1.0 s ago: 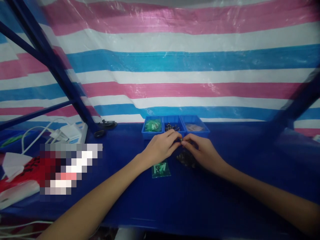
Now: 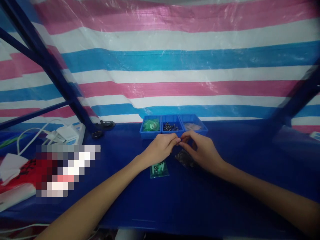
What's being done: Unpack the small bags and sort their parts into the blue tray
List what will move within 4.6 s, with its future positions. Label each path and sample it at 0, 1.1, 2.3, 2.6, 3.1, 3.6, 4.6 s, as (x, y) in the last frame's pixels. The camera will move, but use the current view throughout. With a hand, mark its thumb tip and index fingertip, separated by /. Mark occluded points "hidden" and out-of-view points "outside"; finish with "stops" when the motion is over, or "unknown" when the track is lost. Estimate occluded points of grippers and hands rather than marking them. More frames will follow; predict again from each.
small bag of green parts: (159, 169) (159, 169) (159, 169) (164, 166) (168, 166) stops
small clear bag for black parts: (183, 159) (183, 159) (183, 159) (183, 159) (186, 158) (171, 151) hidden
left hand: (179, 138)/(177, 147) (180, 146)/(176, 145) (168, 160)/(164, 151) (168, 165)/(165, 156) (187, 161)/(181, 153) (171, 150)/(174, 147) (178, 146)/(177, 149)
right hand: (181, 143)/(181, 141) (182, 140)/(182, 145) (177, 124)/(174, 121) (189, 146)/(189, 148) (192, 153)/(192, 155) (191, 153)/(191, 154) (188, 156)/(190, 158)

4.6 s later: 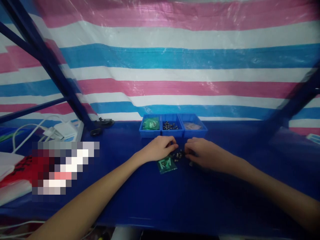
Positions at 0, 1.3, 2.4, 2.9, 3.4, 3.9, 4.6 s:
left hand: (178, 145)/(176, 148) (179, 147)/(176, 147) (178, 142)/(180, 137) (179, 142)/(178, 139) (179, 142)/(176, 143) (179, 141)/(176, 145) (168, 135)/(169, 135)
right hand: (188, 155)/(190, 157) (182, 142)/(179, 142) (181, 141)/(180, 141) (181, 140)/(181, 144) (184, 141)/(179, 139) (182, 143)/(179, 142) (177, 130)/(176, 130)

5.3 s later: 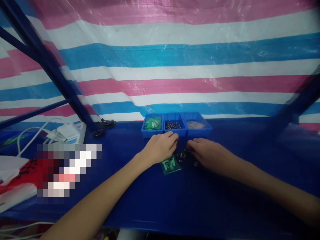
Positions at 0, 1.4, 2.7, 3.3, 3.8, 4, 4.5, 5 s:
left hand: (176, 142)/(175, 142) (186, 145)/(186, 143) (187, 141)/(182, 137) (189, 143)/(182, 137) (184, 140)/(184, 138) (184, 139)/(184, 138) (185, 142)/(186, 142) (184, 138)/(184, 145)
right hand: (195, 150)/(191, 152) (185, 140)/(185, 140) (186, 141)/(185, 139) (187, 141)/(184, 141) (185, 141)/(182, 143) (185, 141)/(182, 144) (186, 139)/(186, 143) (187, 141)/(183, 142)

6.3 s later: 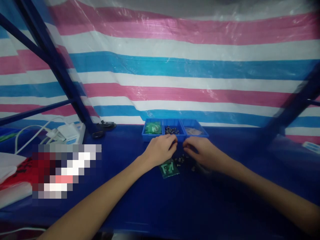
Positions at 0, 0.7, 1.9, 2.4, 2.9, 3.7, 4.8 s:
left hand: (176, 144)/(176, 144) (177, 146)/(177, 146) (185, 149)/(180, 149) (183, 149)/(187, 145) (185, 148)/(186, 144) (187, 147)/(186, 144) (186, 147)/(182, 147)
right hand: (187, 148)/(184, 148) (188, 156)/(184, 158) (188, 149)/(183, 147) (188, 147)/(186, 149) (189, 145)/(185, 147) (187, 148)/(183, 149) (190, 145)/(186, 146)

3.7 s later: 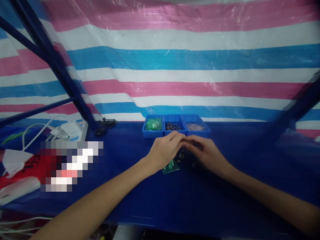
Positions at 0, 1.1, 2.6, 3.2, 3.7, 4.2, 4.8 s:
left hand: (186, 143)/(185, 139) (185, 143)/(181, 143) (181, 140)/(179, 138) (163, 169)/(160, 158) (169, 175)/(169, 157) (169, 176)/(170, 161) (168, 176)/(169, 160)
right hand: (186, 144)/(182, 145) (189, 141)/(186, 142) (193, 144)/(190, 141) (223, 186)/(220, 176) (222, 190)/(217, 179) (224, 191)/(218, 179) (221, 189)/(215, 175)

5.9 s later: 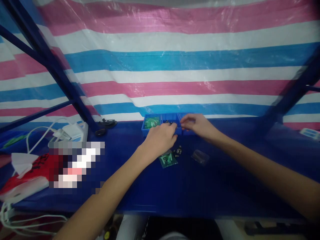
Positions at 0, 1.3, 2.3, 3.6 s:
left hand: (176, 135)/(175, 131) (179, 129)/(176, 133) (176, 128)/(174, 130) (171, 127)/(172, 126)
right hand: (182, 125)/(181, 125) (180, 129)/(176, 129) (180, 128)/(176, 127) (178, 122)/(176, 120)

